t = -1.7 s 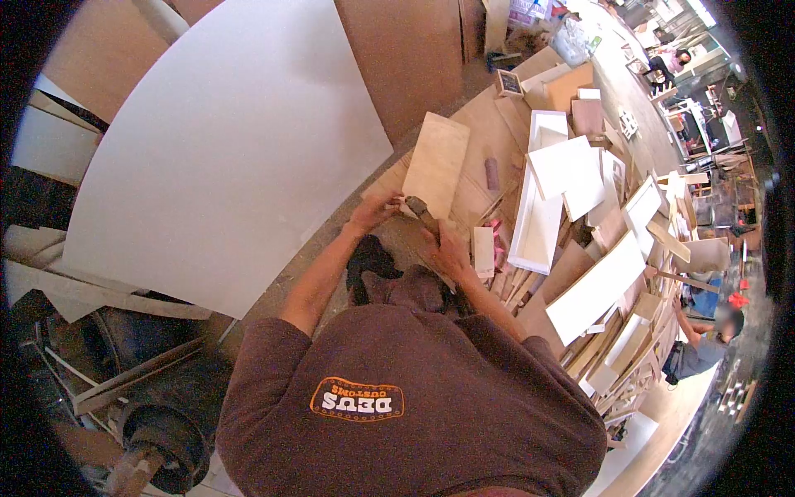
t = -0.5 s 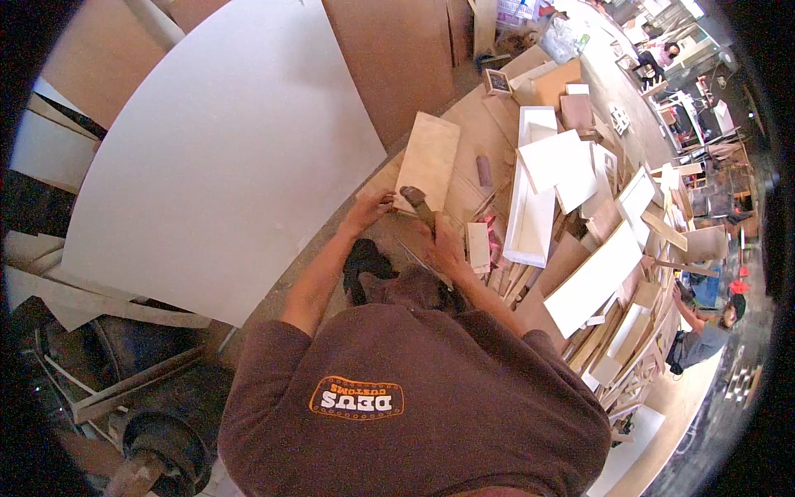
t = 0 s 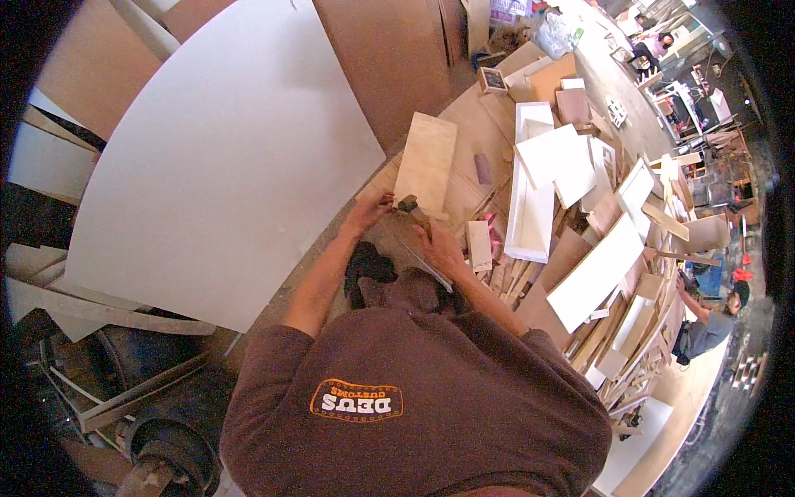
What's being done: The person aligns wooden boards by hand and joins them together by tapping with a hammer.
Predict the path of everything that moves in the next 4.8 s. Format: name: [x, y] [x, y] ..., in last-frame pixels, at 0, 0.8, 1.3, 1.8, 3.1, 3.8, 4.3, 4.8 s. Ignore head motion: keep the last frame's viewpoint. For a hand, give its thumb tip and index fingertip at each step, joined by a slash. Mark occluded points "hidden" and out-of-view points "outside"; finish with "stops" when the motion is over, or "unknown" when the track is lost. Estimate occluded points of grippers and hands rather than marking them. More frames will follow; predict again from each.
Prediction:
claw hammer with wooden handle: [424, 222] [438, 221] [462, 233] [424, 232] [476, 213] [470, 222] [476, 217] [501, 225]
left hand: [388, 206]/[391, 194] [396, 212]/[395, 193] [415, 171]/[417, 167] [415, 209]/[442, 202] [453, 176]/[456, 161] stops
right hand: [417, 227]/[429, 225] [430, 226]/[442, 227] [455, 226]/[458, 237] [425, 212]/[429, 231] [475, 198]/[474, 210] [464, 216]/[467, 226] [484, 213]/[475, 220] [511, 219]/[495, 220]

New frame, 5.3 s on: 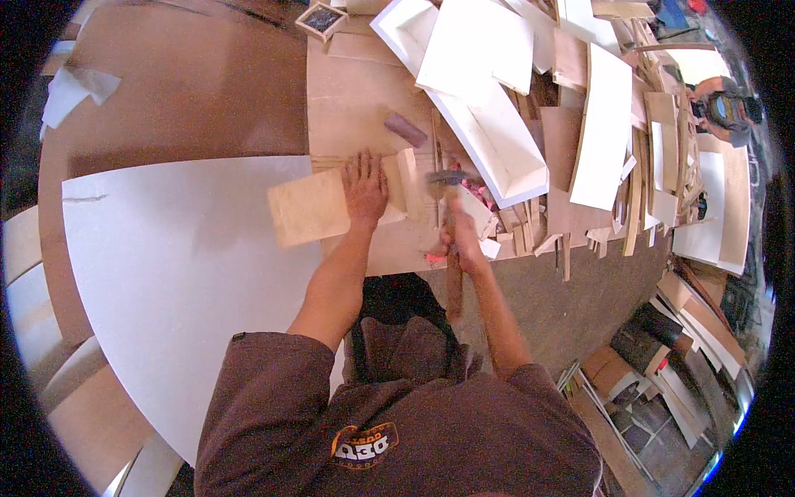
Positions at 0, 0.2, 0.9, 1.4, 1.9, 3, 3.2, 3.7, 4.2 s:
claw hammer with wooden handle: [452, 229] [468, 224] [462, 207] [421, 202] [434, 196] [495, 245] [449, 245] [508, 210] [482, 209]
right hand: [470, 198]/[451, 217] [483, 196]/[463, 213] [462, 185]/[459, 198] [409, 198]/[424, 201] [423, 193]/[440, 188] [488, 239]/[483, 236] [436, 251]/[444, 243] [526, 199]/[503, 201] [493, 192]/[480, 203]

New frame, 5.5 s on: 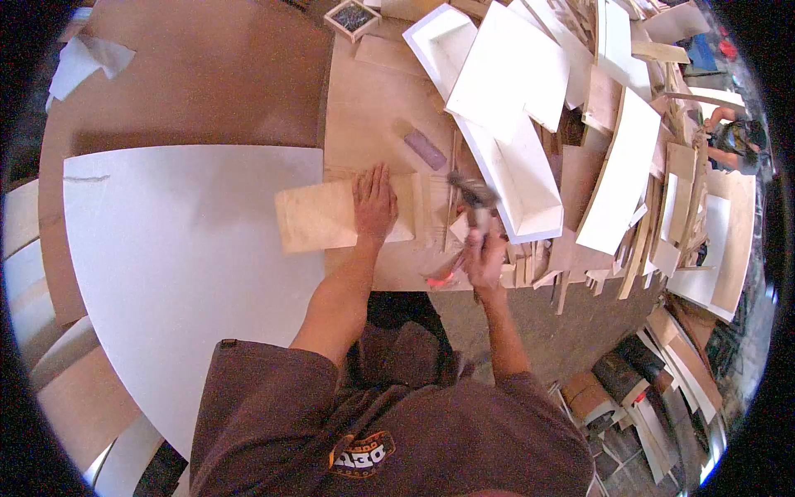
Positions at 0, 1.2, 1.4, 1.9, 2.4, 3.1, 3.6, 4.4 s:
claw hammer with wooden handle: [479, 227] [482, 254] [445, 239] [463, 243] [465, 267] stops
L-shaped wooden board assembly: [348, 212] [352, 212] [351, 212] [353, 211] [353, 211] [364, 209] [271, 295] [327, 257]
left hand: [389, 193]/[385, 168] [391, 192]/[386, 166] [391, 190]/[386, 165] [392, 190]/[387, 166] [395, 192]/[393, 169] [366, 151]/[378, 152] [117, 187]/[254, 82] [241, 170]/[313, 161]
right hand: [466, 231]/[472, 226] [464, 260]/[464, 253] [442, 245]/[453, 239] [457, 242]/[475, 233] [441, 252]/[458, 243] [419, 244]/[417, 222] [273, 463]/[584, 299] [322, 304]/[462, 245]

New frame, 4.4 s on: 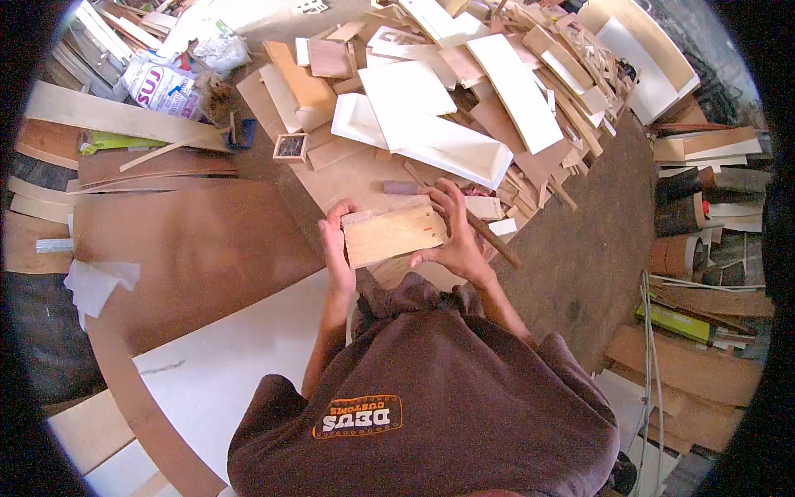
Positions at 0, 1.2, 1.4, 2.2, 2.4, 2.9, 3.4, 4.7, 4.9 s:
L-shaped wooden board assembly: [394, 236] [405, 202] [406, 202] [408, 218] [409, 227] [413, 263] [417, 258] [407, 217] [406, 217]
left hand: [322, 223]/[352, 203] [347, 169]/[369, 172] [347, 172]/[370, 178] [349, 200]/[365, 198] [356, 213]/[368, 207] [361, 251]/[369, 226] [378, 227]/[369, 215] [364, 182]/[367, 185] [365, 182]/[366, 187]
right hand: [410, 265]/[444, 178] [462, 163]/[449, 164] [465, 165]/[454, 165] [472, 184]/[464, 185] [472, 192]/[462, 194] [456, 216]/[438, 226] [446, 217]/[451, 226] [437, 176]/[438, 196] [439, 176]/[438, 194]

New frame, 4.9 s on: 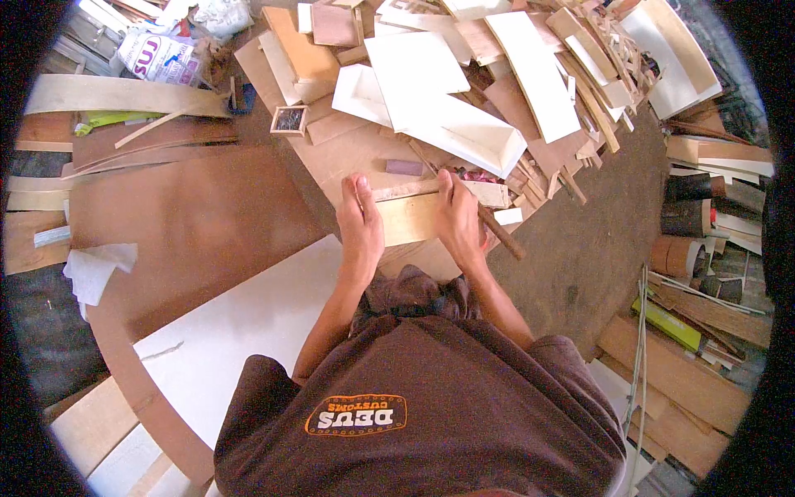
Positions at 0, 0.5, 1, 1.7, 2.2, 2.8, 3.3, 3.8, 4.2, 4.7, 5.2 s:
L-shaped wooden board assembly: [407, 216] [402, 210] [403, 200] [437, 217] [434, 213] [430, 224] [437, 276] [458, 235] [440, 238] [437, 251] [452, 223]
left hand: [363, 179]/[365, 181] [340, 179]/[341, 165] [341, 165]/[347, 150] [344, 121]/[362, 79] [359, 129]/[397, 78] [364, 132]/[391, 62] [349, 212]/[368, 84] [358, 110]/[392, 60] [363, 120]/[437, 128] [369, 126]/[450, 156] [365, 158]/[409, 129]
right hand: [446, 172]/[443, 189] [453, 157]/[441, 163] [424, 212]/[442, 152] [500, 118]/[493, 97] [517, 135]/[479, 108] [549, 148]/[524, 106] [530, 234]/[538, 146] [475, 331]/[492, 228] [456, 268]/[460, 247] [456, 269]/[463, 255] [490, 199]/[506, 187]

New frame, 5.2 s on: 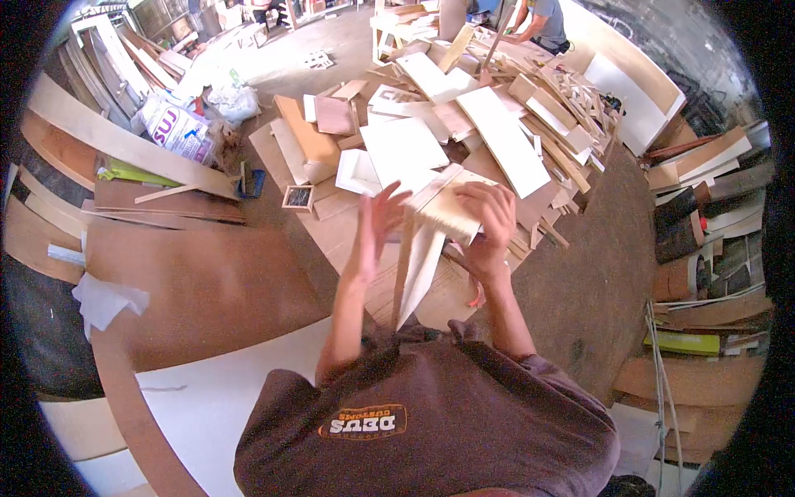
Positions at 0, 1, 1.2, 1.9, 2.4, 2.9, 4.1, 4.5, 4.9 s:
claw hammer with wooden handle: [462, 261] [462, 261] [474, 257] [478, 251] [459, 277] [446, 306] [453, 318] [449, 289] [438, 282]
L-shaped wooden board assembly: [429, 236] [393, 296] [413, 279] [426, 270] [424, 279] [422, 288] [422, 288] [422, 290] [420, 272]
left hand: [364, 196]/[395, 182] [388, 264]/[373, 239] [408, 239]/[393, 224] [408, 240]/[390, 229] [403, 239]/[391, 227] [402, 238]/[390, 226] [400, 238]/[387, 228] [397, 237]/[387, 225] [395, 234]/[383, 224]
right hand: [454, 215]/[463, 203] [414, 284]/[421, 273] [446, 268]/[454, 249] [457, 283]/[456, 278] [441, 303]/[440, 299] [433, 316]/[436, 316] [443, 331]/[445, 328] [433, 302]/[435, 303] [423, 301]/[426, 304]

